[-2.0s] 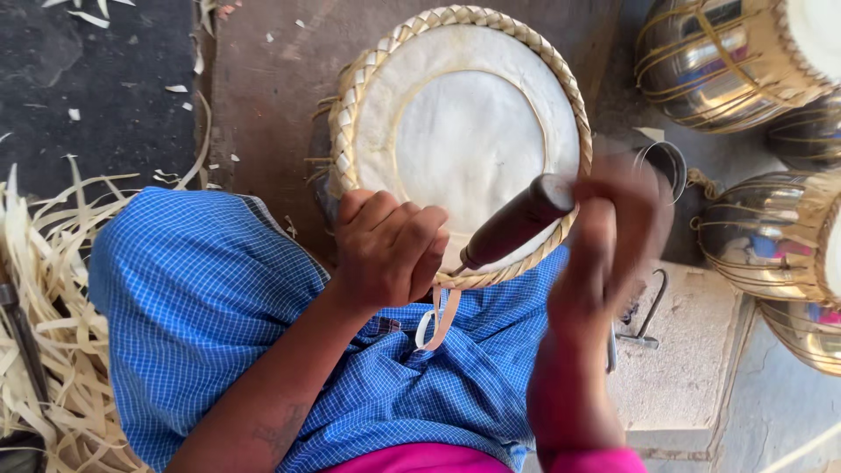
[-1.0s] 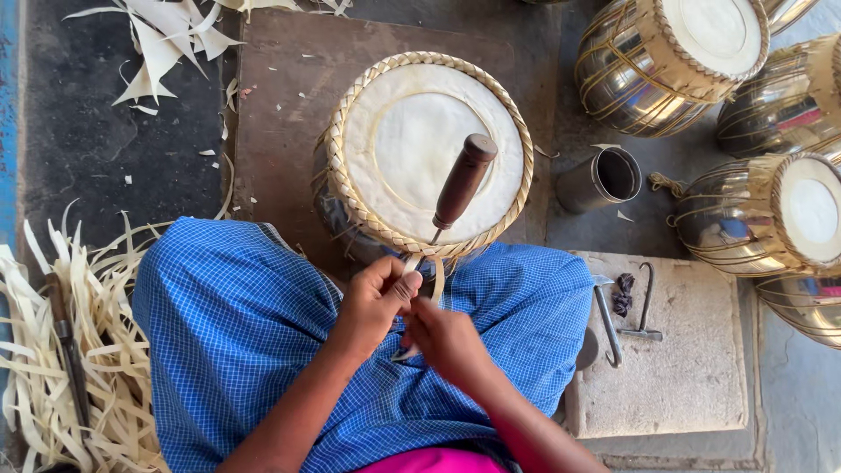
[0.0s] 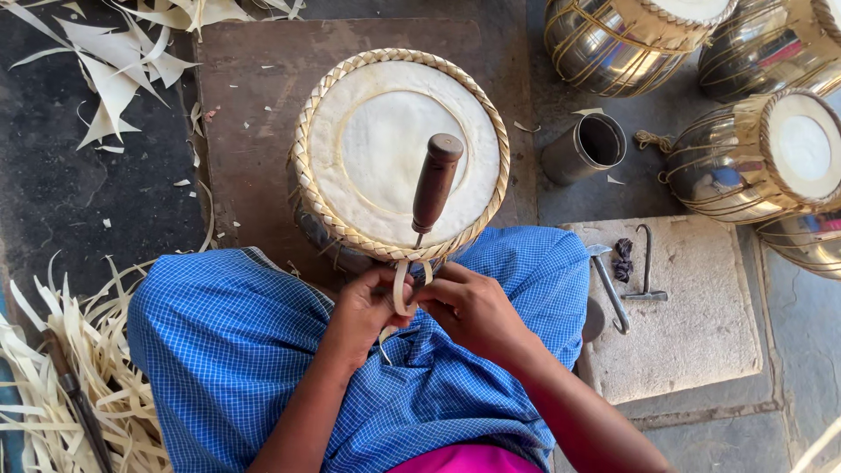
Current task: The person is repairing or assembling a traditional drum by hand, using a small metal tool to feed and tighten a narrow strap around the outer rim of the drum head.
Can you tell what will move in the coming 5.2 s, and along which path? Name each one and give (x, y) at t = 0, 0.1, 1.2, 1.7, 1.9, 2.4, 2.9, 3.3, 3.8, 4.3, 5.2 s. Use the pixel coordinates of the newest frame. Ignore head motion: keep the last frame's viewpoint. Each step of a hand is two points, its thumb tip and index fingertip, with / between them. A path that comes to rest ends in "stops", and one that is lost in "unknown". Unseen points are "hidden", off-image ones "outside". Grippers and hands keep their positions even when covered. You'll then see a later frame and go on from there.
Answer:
wooden-handled awl: (434, 187) (434, 187) (434, 187) (434, 187) (434, 187) (448, 189) (576, 93) (437, 371) (447, 361) (447, 361) (555, 294)
narrow rawhide strap: (407, 292) (407, 290) (413, 308) (413, 314) (414, 312) (432, 308) (430, 311) (430, 311) (430, 311) (432, 308) (419, 323)
left hand: (409, 285)/(415, 280) (413, 292)/(419, 285) (401, 277)/(401, 271) (411, 283)/(415, 275) (407, 279)/(407, 268) (405, 270)/(399, 263) (420, 262)/(417, 248) (422, 260)/(411, 239) (410, 266)/(408, 238) (425, 265)/(407, 257) (408, 267)/(391, 262)
right hand: (425, 307)/(424, 298) (421, 300)/(422, 291) (430, 288)/(433, 280) (425, 286)/(433, 279) (427, 285)/(436, 279) (441, 145)/(420, 120) (638, 49)/(586, 34) (441, 375)/(427, 351) (458, 213)/(459, 206) (422, 249)/(423, 233) (535, 316)/(533, 282)

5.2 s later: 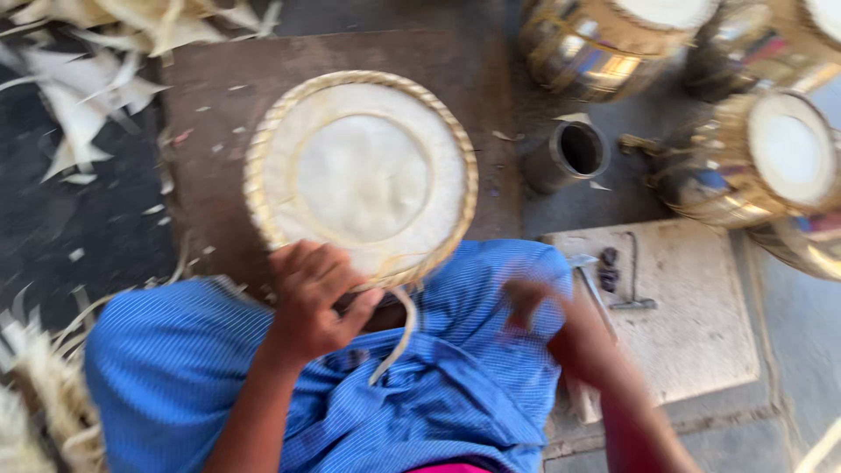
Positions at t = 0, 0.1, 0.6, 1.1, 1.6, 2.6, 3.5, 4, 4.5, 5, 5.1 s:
wooden-handled awl: (528, 309) (642, 212) (615, 134) (537, 201) (366, 181) (373, 223) stops
narrow rawhide strap: (402, 338) (402, 338) (402, 338) (402, 338) (402, 338) (402, 338) (402, 338) (384, 337) (386, 333) (380, 332) (369, 331)
left hand: (377, 292)/(359, 287) (373, 289)/(357, 287) (363, 285)/(365, 273) (386, 276)/(378, 268) (377, 265)/(374, 245) (353, 244)/(355, 229) (347, 263)/(343, 247) (381, 315)/(386, 321) (386, 338)/(389, 319) (372, 336)/(381, 325) (364, 325)/(367, 315)
right hand: (512, 330)/(507, 297) (606, 222)/(599, 203) (607, 114)/(627, 99) (561, 174)/(584, 144) (388, 135)/(392, 129) (439, 344)/(434, 336) (427, 358)/(430, 357) (387, 345)/(382, 355) (416, 350)/(401, 340) (393, 339)/(393, 320) (371, 369)/(366, 331)

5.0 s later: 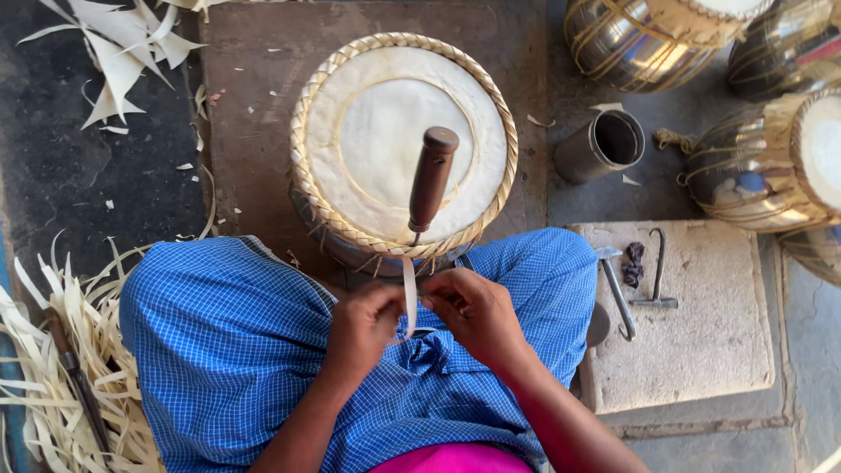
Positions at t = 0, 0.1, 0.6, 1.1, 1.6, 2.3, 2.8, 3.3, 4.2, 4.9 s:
wooden-handled awl: (430, 183) (430, 183) (430, 183) (430, 183) (422, 173) (559, 200) (444, 348) (444, 348) (444, 348) (551, 204)
narrow rawhide strap: (410, 300) (399, 299) (381, 305) (389, 297) (401, 288) (415, 253) (414, 260) (456, 288) (471, 157) (471, 157)
left hand: (402, 304)/(410, 294) (394, 292)/(397, 283) (390, 283)/(393, 274) (398, 277)/(404, 269) (400, 267)/(394, 259) (412, 250)/(400, 232) (408, 255)/(400, 227) (418, 260)/(402, 231) (434, 257)/(417, 236) (438, 266)/(423, 250)
right hand: (424, 307)/(425, 288) (403, 334)/(400, 297) (386, 371)/(375, 337) (418, 280)/(422, 269) (415, 156)/(434, 107) (515, 213)/(502, 181) (434, 233)/(436, 222) (422, 262)/(415, 226) (496, 298)/(471, 283) (630, 183)/(632, 156)

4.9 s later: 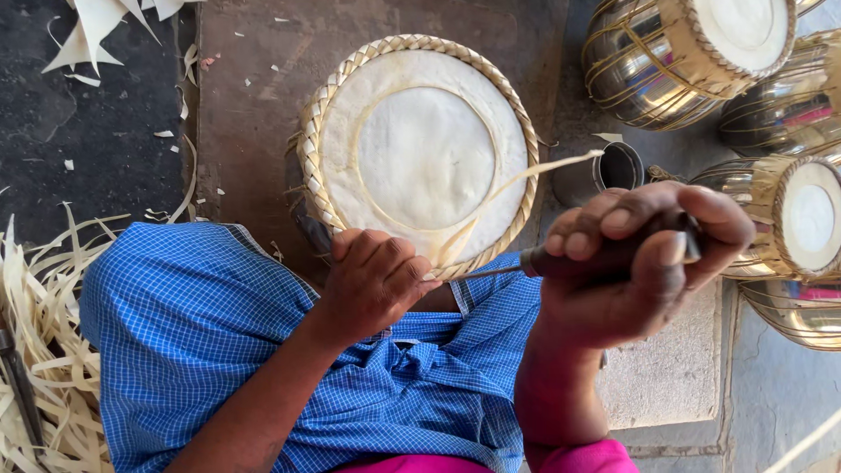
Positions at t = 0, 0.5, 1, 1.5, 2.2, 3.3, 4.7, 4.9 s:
wooden-handled awl: (591, 260) (531, 283) (487, 352) (525, 357) (492, 364) (457, 351) (450, 336) (445, 334)
left hand: (437, 285)/(425, 268) (440, 287)/(428, 270) (445, 282)/(435, 259) (445, 279)/(432, 265) (446, 286)/(436, 276) (441, 233)/(434, 225) (435, 238)/(423, 233) (422, 239)/(411, 237)
right hand: (676, 252)/(676, 221) (565, 295)/(577, 282) (515, 437)/(551, 430) (539, 386)/(561, 368) (488, 390)/(499, 339) (468, 340)/(463, 301) (424, 343)/(430, 293) (426, 338)/(428, 292)

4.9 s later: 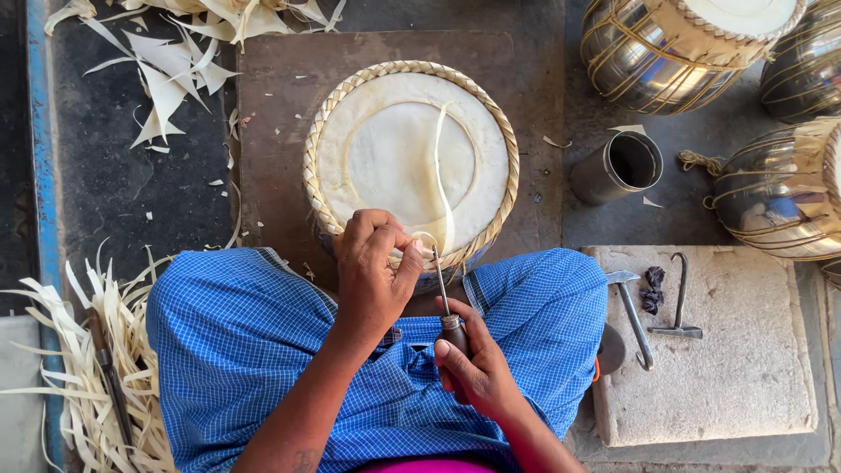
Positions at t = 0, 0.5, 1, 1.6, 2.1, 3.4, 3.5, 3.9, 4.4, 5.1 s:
wooden-handled awl: (453, 336) (454, 336) (451, 336) (444, 334) (445, 334) (486, 416) (486, 416) (530, 404) (580, 390) (551, 219)
left hand: (419, 247)/(408, 246) (421, 246)/(410, 248) (427, 251)/(416, 253) (426, 251)/(413, 254) (436, 255)/(423, 257) (432, 280)/(416, 266) (423, 277)/(410, 267) (417, 279)/(406, 260) (433, 285)/(425, 262) (446, 290)/(433, 279)
right hand: (438, 343)/(441, 299) (438, 343)/(442, 300) (437, 344)/(440, 302) (425, 341)/(435, 301) (428, 338)/(433, 301) (438, 298)/(432, 286) (448, 281)/(435, 283) (481, 341)/(487, 313) (563, 407)/(558, 370) (638, 219)/(640, 157)

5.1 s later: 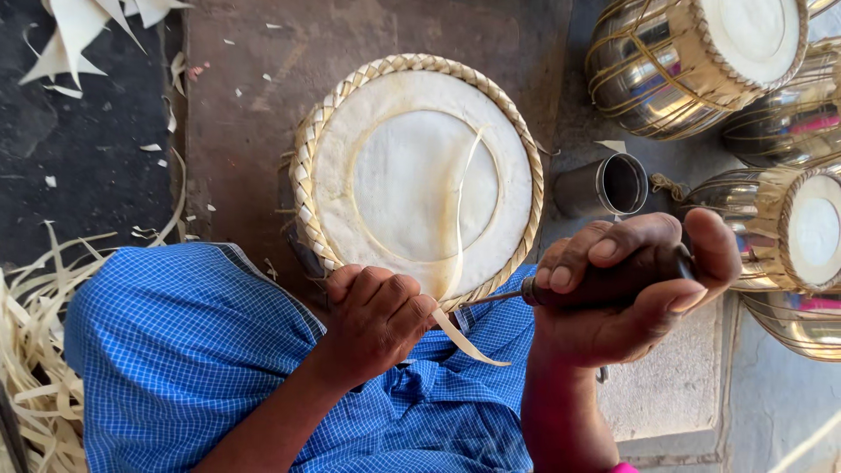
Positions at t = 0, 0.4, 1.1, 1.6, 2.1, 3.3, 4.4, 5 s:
wooden-handled awl: (598, 281) (581, 347) (534, 376) (475, 361) (442, 349) (466, 400) (445, 354) (493, 463)
narrow rawhide strap: (459, 214) (459, 214) (459, 214) (459, 214) (459, 214) (463, 304) (442, 281) (437, 292)
left hand: (440, 315)/(429, 304) (439, 314)/(431, 303) (435, 308)/(430, 298) (428, 294)/(423, 286) (449, 251)/(439, 233) (480, 353)/(468, 337) (433, 284)/(423, 281) (430, 293)/(421, 287)
right hand: (702, 303)/(700, 227) (571, 351)/(666, 356) (528, 397)/(523, 348) (495, 377)/(489, 322) (459, 363)/(444, 319) (478, 363)/(467, 328) (436, 376)/(437, 328) (502, 458)/(491, 423)

